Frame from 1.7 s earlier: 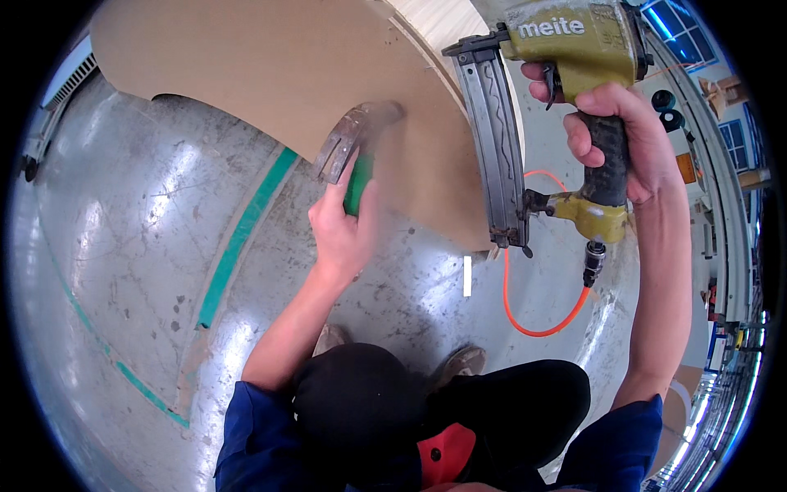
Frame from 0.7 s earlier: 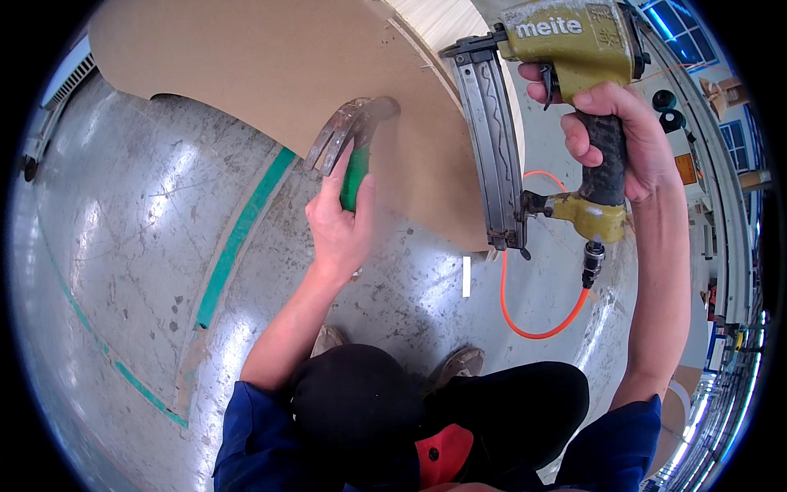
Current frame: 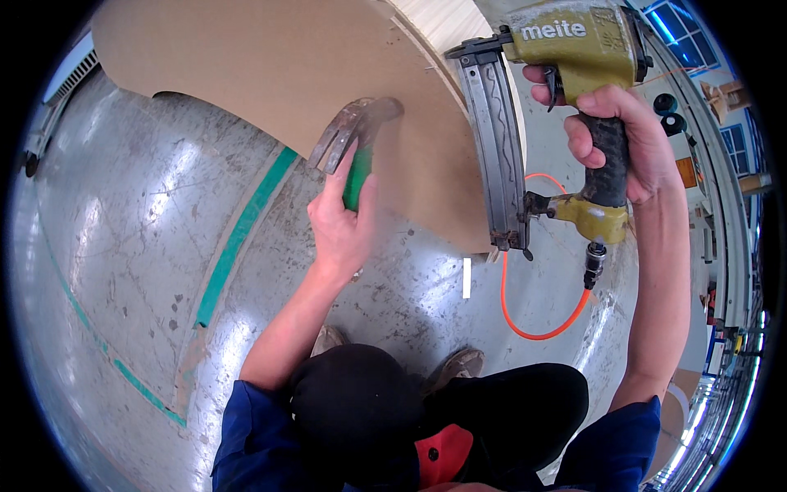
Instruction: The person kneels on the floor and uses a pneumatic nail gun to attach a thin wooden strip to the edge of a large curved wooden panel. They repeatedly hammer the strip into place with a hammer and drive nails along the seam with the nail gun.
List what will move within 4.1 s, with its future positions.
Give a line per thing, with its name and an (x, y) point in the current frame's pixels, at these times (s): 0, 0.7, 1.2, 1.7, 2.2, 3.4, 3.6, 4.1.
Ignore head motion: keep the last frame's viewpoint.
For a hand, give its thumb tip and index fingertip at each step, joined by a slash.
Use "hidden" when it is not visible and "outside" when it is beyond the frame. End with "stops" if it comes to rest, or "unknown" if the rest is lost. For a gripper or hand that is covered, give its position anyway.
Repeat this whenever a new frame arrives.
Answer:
olive-green pneumatic nail gun: (569, 113) (570, 113) (576, 117) (576, 228) (581, 185) (565, 98) stops
green-handled claw hammer: (355, 167) (356, 168) (353, 170) (338, 153) (361, 152) hidden hidden hidden
left hand: (368, 178)/(347, 139) (369, 180)/(347, 141) (365, 181)/(342, 142) (356, 167)/(330, 120) (377, 151)/(364, 121) (509, 107)/(488, 115) stops
right hand: (587, 91)/(540, 69) (586, 91)/(540, 69) (599, 98)/(553, 76) (591, 233)/(557, 190) (599, 193)/(566, 149) (580, 86)/(540, 67) (587, 86)/(542, 59) (580, 84)/(539, 68)

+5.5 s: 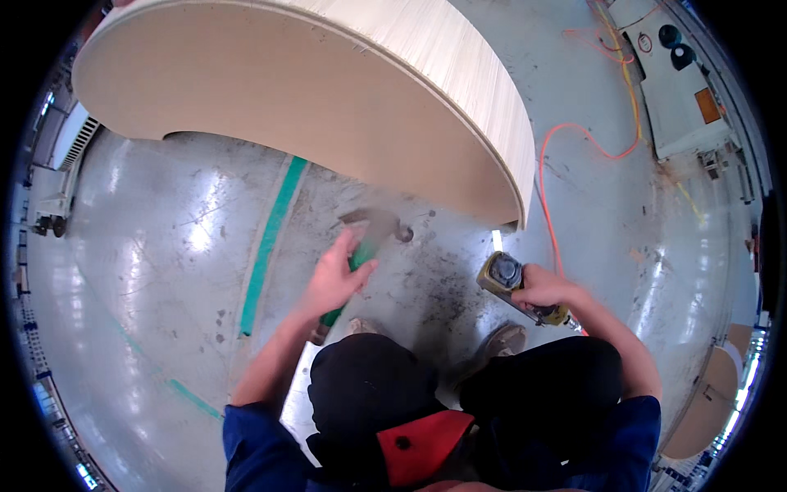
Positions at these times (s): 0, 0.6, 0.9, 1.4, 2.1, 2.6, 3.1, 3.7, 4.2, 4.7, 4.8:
olive-green pneumatic nail gun: (514, 285) (462, 290) (459, 290) (458, 295) (450, 302) (465, 299) (466, 297) (477, 296) (561, 275) (564, 265) (566, 257)
green-handled claw hammer: (362, 256) (389, 37) (401, 46) outside (467, 42) (530, 100) (548, 160) (570, 189) (553, 194) (555, 181) (538, 182)
left hand: (371, 264)/(366, 237) (369, 47)/(416, 6) (388, 56)/(438, 18) outside (464, 72)/(493, 35) (514, 116)/(546, 86) (534, 166)/(563, 158) (558, 196)/(580, 195) (556, 191)/(565, 190) (549, 184)/(568, 184) (530, 194)/(542, 183)
right hand: (515, 299)/(520, 300) (470, 308)/(474, 302) (469, 308)/(471, 301) (469, 309)/(471, 303) (469, 315)/(466, 308) (475, 312)/(472, 305) (477, 312)/(474, 305) (479, 313)/(477, 307) (558, 279)/(550, 277) (569, 262)/(560, 254) (571, 250)/(562, 242)

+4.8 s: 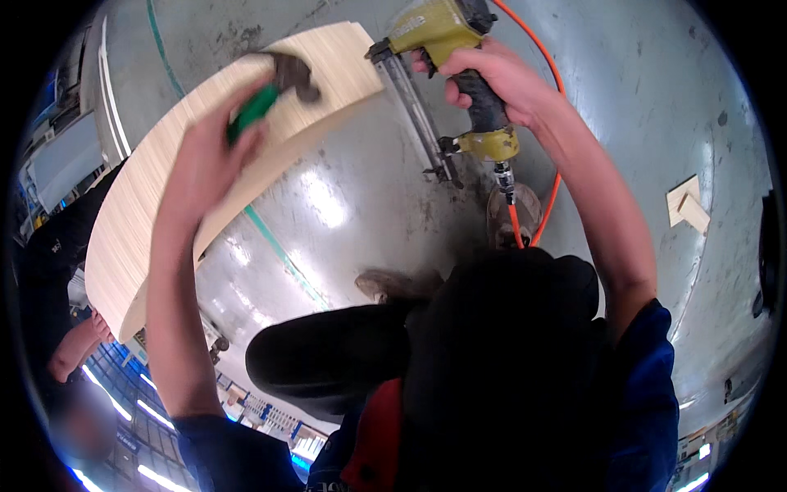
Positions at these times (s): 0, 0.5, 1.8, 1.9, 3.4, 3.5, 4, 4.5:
olive-green pneumatic nail gun: (449, 76) (381, 52) (398, 59) (397, 57) (423, 96) (424, 96) (395, 44) (389, 41)
green-handled claw hammer: (258, 106) (310, 253) (308, 251) (309, 254) (307, 249) (307, 250) (305, 262) (304, 261)
left hand: (264, 134)/(275, 84) (312, 266)/(323, 233) (308, 265)/(319, 232) (308, 268)/(318, 236) (306, 263)/(319, 231) (307, 264)/(320, 232) (307, 275)/(318, 243) (305, 274)/(315, 243)
right hand: (441, 64)/(424, 62) (364, 29)/(357, 39) (376, 25)/(365, 29) (375, 26)/(367, 32) (419, 90)/(399, 88) (420, 90)/(401, 89) (387, 21)/(372, 27) (376, 12)/(361, 18)

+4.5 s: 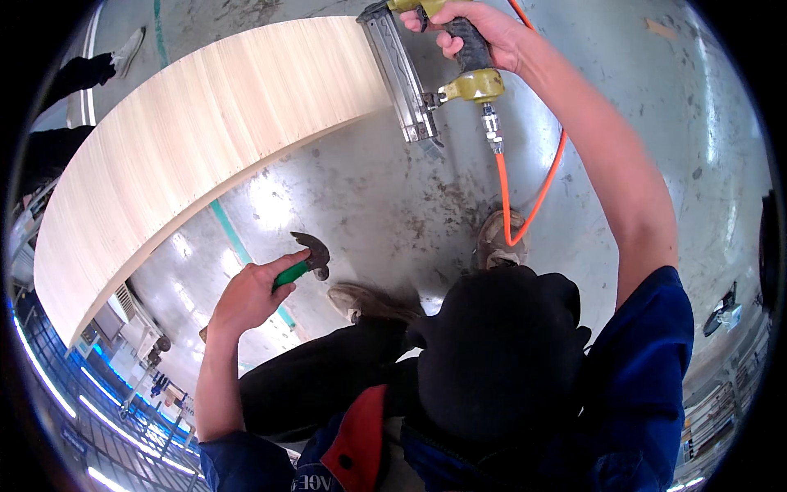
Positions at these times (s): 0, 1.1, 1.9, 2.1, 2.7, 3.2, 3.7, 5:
olive-green pneumatic nail gun: (437, 52) (494, 156) (443, 153) (437, 142) (407, 178) (384, 207) (90, 463) (44, 366)
green-handled claw hammer: (291, 273) (277, 313) (300, 321) (271, 314) (250, 311) (252, 306) (250, 304) (210, 360)
left hand: (291, 288)/(306, 253) (286, 322)/(284, 288) (321, 310)/(310, 295) (293, 305)/(281, 296) (282, 294)/(258, 296) (281, 285)/(253, 292) (284, 282)/(255, 286) (60, 348)/(71, 335)
right hand: (435, 19)/(415, 19) (493, 172)/(503, 172) (463, 169)/(470, 153) (456, 162)/(465, 152) (425, 208)/(436, 193) (407, 231)/(412, 213) (112, 470)/(90, 443) unknown

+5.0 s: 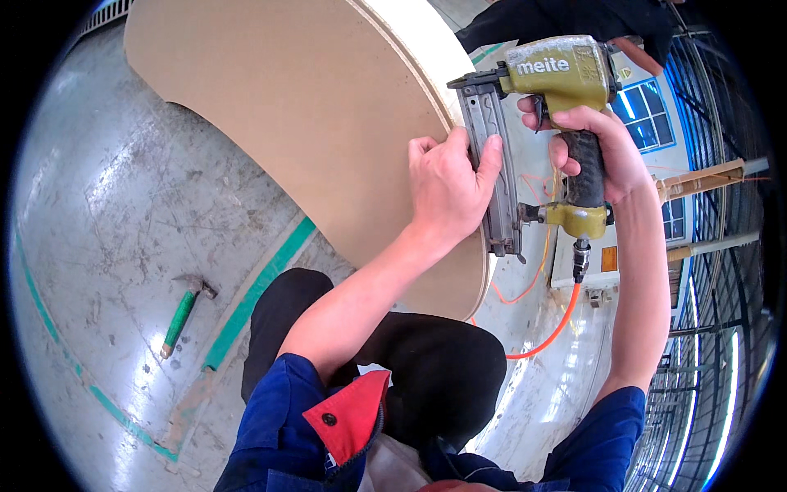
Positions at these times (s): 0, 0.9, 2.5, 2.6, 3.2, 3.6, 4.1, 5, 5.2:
olive-green pneumatic nail gun: (547, 129) (553, 181) (554, 196) (553, 198) (551, 203) (553, 210) (568, 292) hidden hidden
green-handled claw hammer: (182, 314) (182, 314) (182, 314) (182, 314) (182, 314) (182, 314) (191, 313) (199, 313) (198, 308)
left hand: (497, 143)/(473, 165) (510, 189)/(483, 205) (511, 199)/(484, 212) (511, 203)/(484, 216) (510, 211)/(483, 223) (516, 217)/(488, 224) (276, 257)/(261, 244) (207, 321)/(195, 319) (205, 314)/(201, 319)
right hand: (558, 109)/(539, 114) (566, 173)/(543, 160) (568, 186)/(562, 193) (566, 190)/(560, 197) (562, 198)/(552, 198) (569, 208)/(556, 200) (574, 307)/(566, 277) (427, 392)/(428, 390) (414, 388)/(417, 388)

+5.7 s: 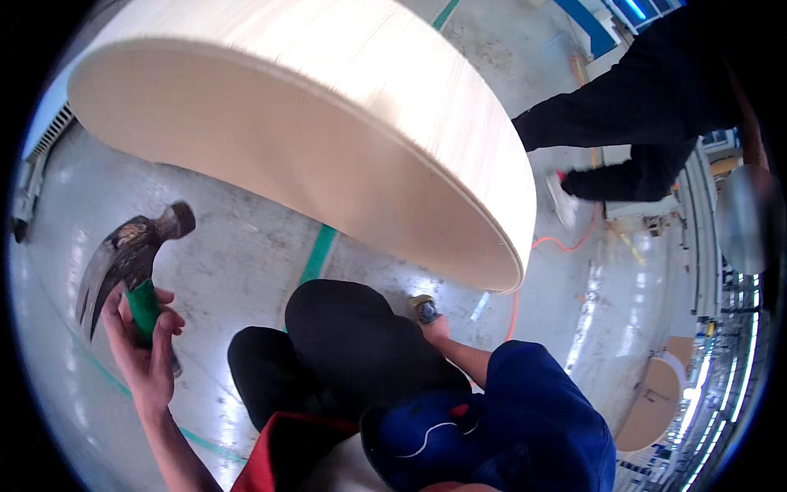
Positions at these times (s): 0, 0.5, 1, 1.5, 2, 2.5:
olive-green pneumatic nail gun: (425, 311) (410, 316) (419, 315) (415, 312) stops
green-handled claw hammer: (144, 301) (268, 68) (365, 79) (426, 61) (516, 120) (560, 151)
left hand: (164, 309)/(143, 275) (281, 105)/(313, 30) (306, 113)/(371, 69) (456, 100)/(511, 51) (460, 139)/(501, 94) (509, 166)/(552, 135)

